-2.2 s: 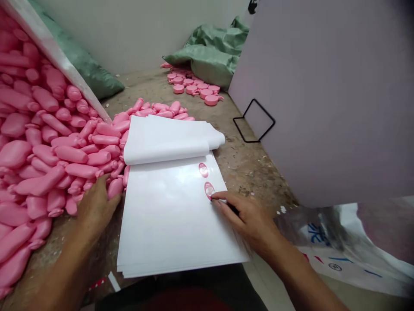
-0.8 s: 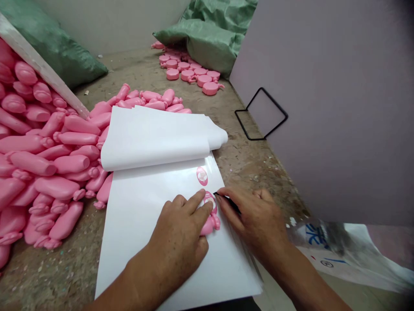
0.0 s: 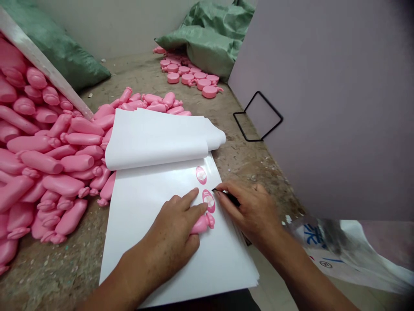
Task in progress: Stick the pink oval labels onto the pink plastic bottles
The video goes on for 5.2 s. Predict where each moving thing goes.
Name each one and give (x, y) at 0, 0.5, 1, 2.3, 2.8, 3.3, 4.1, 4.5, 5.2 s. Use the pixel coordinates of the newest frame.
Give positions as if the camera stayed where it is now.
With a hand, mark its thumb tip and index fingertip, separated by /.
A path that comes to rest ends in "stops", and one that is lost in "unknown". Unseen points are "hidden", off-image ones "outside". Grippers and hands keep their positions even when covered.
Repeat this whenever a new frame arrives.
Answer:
pink plastic bottle: (201, 225) (202, 225) (203, 225) (200, 220) (187, 207) (186, 205) (162, 264) (160, 264) (162, 261)
pink oval label: (208, 201) (208, 201) (208, 201) (209, 201) (208, 201) (210, 204) (172, 273) (170, 275) (169, 271)
black pen-like tool: (230, 198) (225, 195) (228, 198) (223, 195) (231, 196) (238, 202) hidden hidden hidden
left hand: (186, 234)/(207, 205) (189, 233)/(208, 206) (191, 233)/(209, 204) (190, 230)/(206, 206) (193, 212)/(203, 200) (196, 207)/(200, 193) (137, 222)/(174, 224) (142, 229)/(170, 220) (146, 229)/(170, 220)
right hand: (219, 191)/(217, 194) (218, 187)/(214, 190) (219, 190)/(217, 195) (210, 188)/(216, 193) (219, 193)/(222, 195) (216, 195)/(231, 206) (175, 252)/(179, 244) (172, 253)/(177, 248) unknown

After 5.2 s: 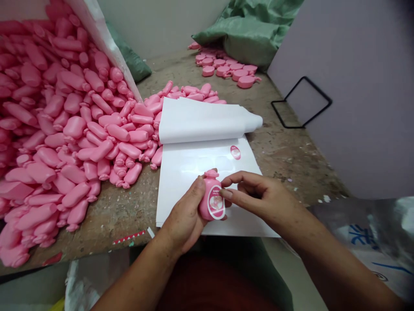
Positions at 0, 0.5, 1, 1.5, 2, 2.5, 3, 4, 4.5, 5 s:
black pen-like tool: hidden hidden hidden (247, 197) (243, 192) (241, 192) (238, 191) (236, 188) stops

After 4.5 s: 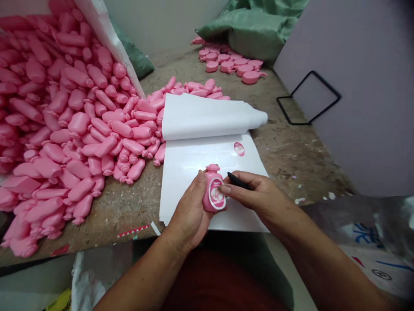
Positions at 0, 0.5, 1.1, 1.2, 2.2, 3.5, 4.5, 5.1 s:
pink plastic bottle: (213, 190) (212, 192) (213, 191) (213, 191) (212, 191) (214, 186) (216, 193) (204, 201)
pink oval label: (217, 194) (217, 196) (218, 197) (218, 198) (216, 194) (219, 187) (217, 197) (206, 202)
black pen-like tool: (239, 181) (239, 183) (241, 184) (241, 184) (239, 182) (242, 183) (245, 189) (234, 185)
left hand: (200, 169)/(218, 167) (200, 169)/(217, 169) (201, 169)/(218, 168) (202, 170)/(218, 169) (202, 167)/(217, 168) (233, 195)/(221, 169) (237, 211)/(221, 175) (217, 203)/(214, 184)
right hand: (216, 185)/(220, 190) (218, 191)/(221, 191) (220, 192)/(225, 194) (219, 191)/(224, 194) (216, 187)/(222, 191) (220, 186)/(231, 194) (218, 195)/(226, 182) (212, 188)/(225, 198)

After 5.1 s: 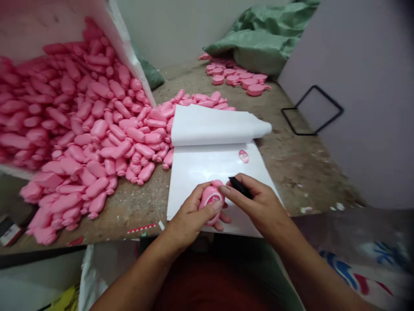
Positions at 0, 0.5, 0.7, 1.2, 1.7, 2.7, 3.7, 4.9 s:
pink plastic bottle: (146, 172) (146, 172) (156, 171) (187, 168) (234, 153) (250, 173) (251, 172) (226, 145)
pink oval label: (244, 156) (244, 156) (244, 156) (244, 156) (244, 156) (244, 156) (244, 156) (267, 161)
black pen-like tool: (241, 187) (252, 179) (270, 175) (275, 160) (269, 153) (270, 154) (265, 155) (301, 162)
left hand: (224, 202)/(221, 187) (136, 191)/(140, 185) (152, 171)/(154, 170) (195, 167)/(188, 161) (239, 162)/(247, 156) (239, 176)/(251, 162) (240, 176)/(252, 160) (237, 141)/(232, 140)
right hand: (220, 189)/(232, 200) (248, 182)/(244, 180) (269, 175)/(265, 178) (271, 158)/(263, 160) (262, 151)/(258, 154) (262, 152)/(260, 156) (259, 153)/(258, 158) (265, 161)/(262, 159)

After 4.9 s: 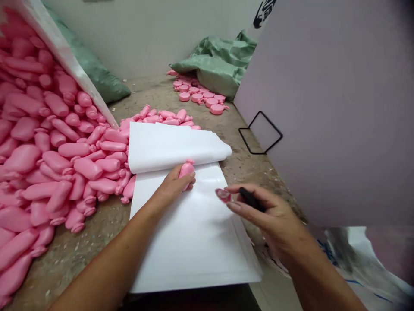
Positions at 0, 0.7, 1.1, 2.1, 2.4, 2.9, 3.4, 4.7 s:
pink plastic bottle: (186, 173) (153, 265) (148, 269) (148, 270) (149, 262) (150, 268) (150, 271) hidden
pink oval label: (223, 195) (157, 282) (157, 272) (157, 269) (158, 271) (152, 273) (151, 270) hidden
black pen-like tool: (252, 200) (181, 264) (181, 256) (181, 251) (180, 251) (176, 255) (180, 241) (182, 268)
left hand: (196, 171)/(193, 166) (129, 238)/(157, 230) (121, 246)/(153, 229) (125, 252)/(154, 231) (147, 254)/(157, 230) (156, 266)/(159, 232) (162, 297)/(161, 234) (124, 264)/(128, 237)
right hand: (220, 199)/(219, 192) (158, 267)/(173, 240) (159, 260)/(174, 236) (157, 259)/(175, 231) (156, 259)/(173, 233) (153, 267)/(161, 245) (160, 248)/(165, 241) (167, 270)/(170, 259)

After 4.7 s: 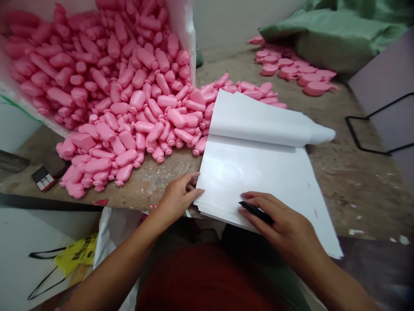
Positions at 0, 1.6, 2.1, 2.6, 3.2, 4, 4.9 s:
black pen-like tool: (257, 213) (314, 83) (243, 96) (297, 148) (266, 201) stops
white label backing sheet: (260, 186) (274, 131) (261, 123) (265, 120) stops
left hand: (202, 191)/(202, 177) (204, 191)/(208, 188) (182, 165)/(195, 154) (188, 139)/(192, 132) (245, 170)/(232, 167) (243, 171)/(231, 165) (242, 173)/(232, 166)
right hand: (243, 208)/(240, 205) (301, 90)/(296, 80) (235, 98)/(239, 91) (274, 149)/(272, 148) (259, 193)/(256, 197) (258, 194)/(255, 199) (255, 192)/(254, 198)

